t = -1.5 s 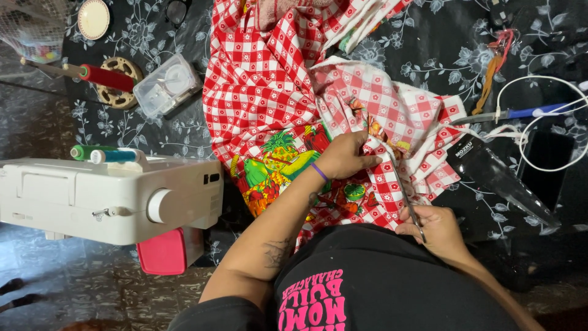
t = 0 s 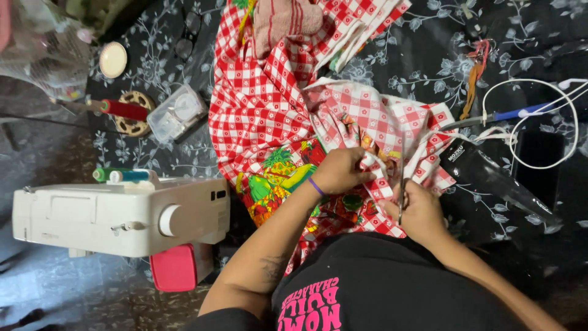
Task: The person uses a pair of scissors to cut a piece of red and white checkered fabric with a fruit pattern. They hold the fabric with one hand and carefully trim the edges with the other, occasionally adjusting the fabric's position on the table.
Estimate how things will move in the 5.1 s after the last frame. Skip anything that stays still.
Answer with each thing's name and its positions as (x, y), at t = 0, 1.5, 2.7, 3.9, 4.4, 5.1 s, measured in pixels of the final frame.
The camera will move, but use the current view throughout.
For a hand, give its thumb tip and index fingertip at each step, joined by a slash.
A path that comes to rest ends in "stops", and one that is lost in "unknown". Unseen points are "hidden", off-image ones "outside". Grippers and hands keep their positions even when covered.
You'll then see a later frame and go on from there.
metal scissors: (401, 191) (460, 211) (444, 230) (418, 248) stops
red and white checkered fabric with fruit pattern: (308, 138) (340, 157) (312, 134) (314, 148) (311, 149) (311, 144)
left hand: (373, 177)/(360, 168) outside (405, 229)/(419, 220) (410, 252)/(414, 251) (413, 257)/(407, 254) (411, 258)/(410, 254)
right hand: (382, 203)/(398, 199) (417, 247)/(438, 261) (422, 250)/(432, 255) (405, 264)/(413, 265) (404, 264)/(415, 269) (402, 263)/(410, 263)

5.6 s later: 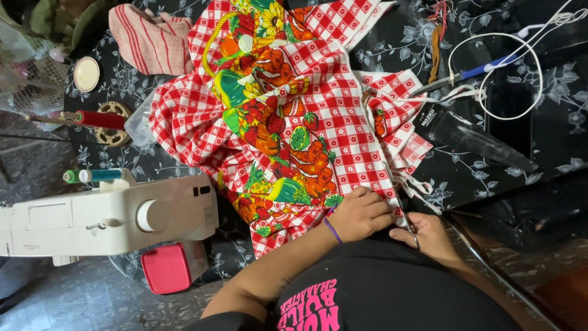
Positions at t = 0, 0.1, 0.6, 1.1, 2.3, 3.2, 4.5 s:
metal scissors: (406, 219) (406, 219) (406, 219) (404, 218) (403, 214) (396, 197) (397, 191)
left hand: (393, 221)/(392, 219) (392, 220)/(392, 219) (393, 221)/(391, 218) (393, 220)/(390, 219) (391, 218)/(389, 217) (387, 217)/(382, 220) (381, 135)/(384, 138)
right hand: (392, 233)/(399, 232) (390, 233)/(399, 233) (389, 234)/(399, 234) (386, 234)/(398, 234) (392, 234)/(402, 237) (384, 214)/(396, 224) (385, 215)/(395, 215)

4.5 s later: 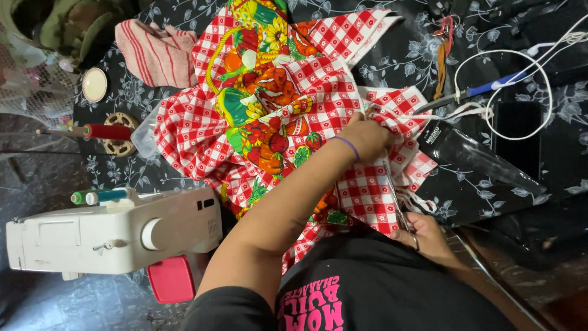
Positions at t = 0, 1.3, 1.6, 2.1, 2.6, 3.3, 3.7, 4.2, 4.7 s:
left hand: (384, 151)/(387, 153) (385, 149)/(388, 151) (386, 149)/(389, 152) (385, 150)/(389, 152) (380, 163)/(390, 147) (376, 159)/(389, 145) stops

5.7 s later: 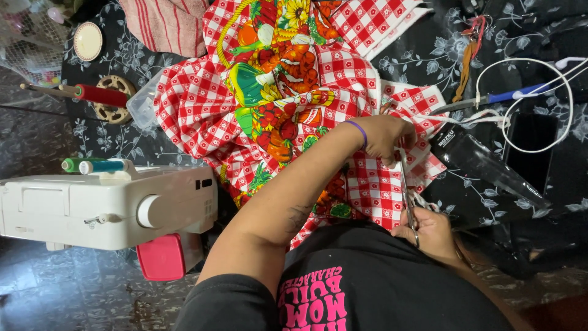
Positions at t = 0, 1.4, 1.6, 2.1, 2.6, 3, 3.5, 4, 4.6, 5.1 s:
metal scissors: (408, 201) (439, 214) (442, 197) (419, 185) (418, 194) (408, 208) (404, 202) (403, 199) stops
left hand: (390, 168)/(409, 147) (384, 164)/(403, 145) (391, 172)/(407, 163) (370, 167)/(375, 152) (379, 156)/(387, 125) (371, 156)/(385, 119) (377, 159)/(383, 117) (377, 157)/(386, 128) (382, 162)/(386, 130) (384, 165)/(387, 131)
right hand: (389, 231)/(399, 224) (410, 231)/(418, 227) (400, 208)/(423, 207) (387, 211)/(401, 213) (397, 223)/(404, 213) (401, 241)/(401, 226) (395, 235)/(395, 216) (392, 233)/(392, 214) (389, 224)/(394, 206) (389, 222)/(394, 208)

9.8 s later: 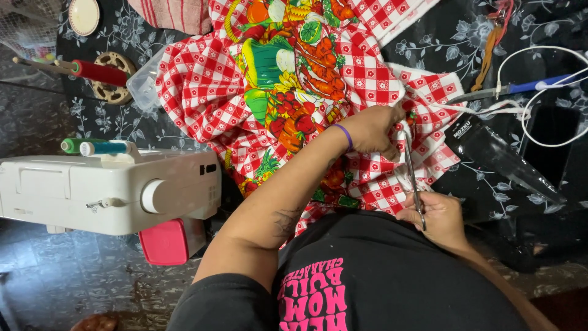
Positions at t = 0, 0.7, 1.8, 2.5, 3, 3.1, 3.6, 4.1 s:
metal scissors: (413, 185) (412, 185) (414, 186) (408, 211) (430, 239) (430, 240) (432, 239) (426, 241)
red and white checkered fabric with fruit pattern: (297, 98) (296, 99) (303, 108) (280, 119) (263, 124) (262, 124) (263, 128) (268, 131)
left hand: (396, 159)/(400, 131) (394, 159)/(400, 131) (346, 193)/(345, 182) (348, 215)/(333, 194) (352, 226)/(334, 201) (354, 230)/(336, 205) (371, 242)/(346, 212) (382, 237)/(370, 200)
right hand: (399, 215)/(406, 203) (397, 217)/(406, 208) (385, 222)/(400, 213) (400, 264)/(399, 237) (453, 304)/(443, 270) (456, 304)/(440, 269) (445, 309)/(429, 255) (443, 316)/(417, 256)

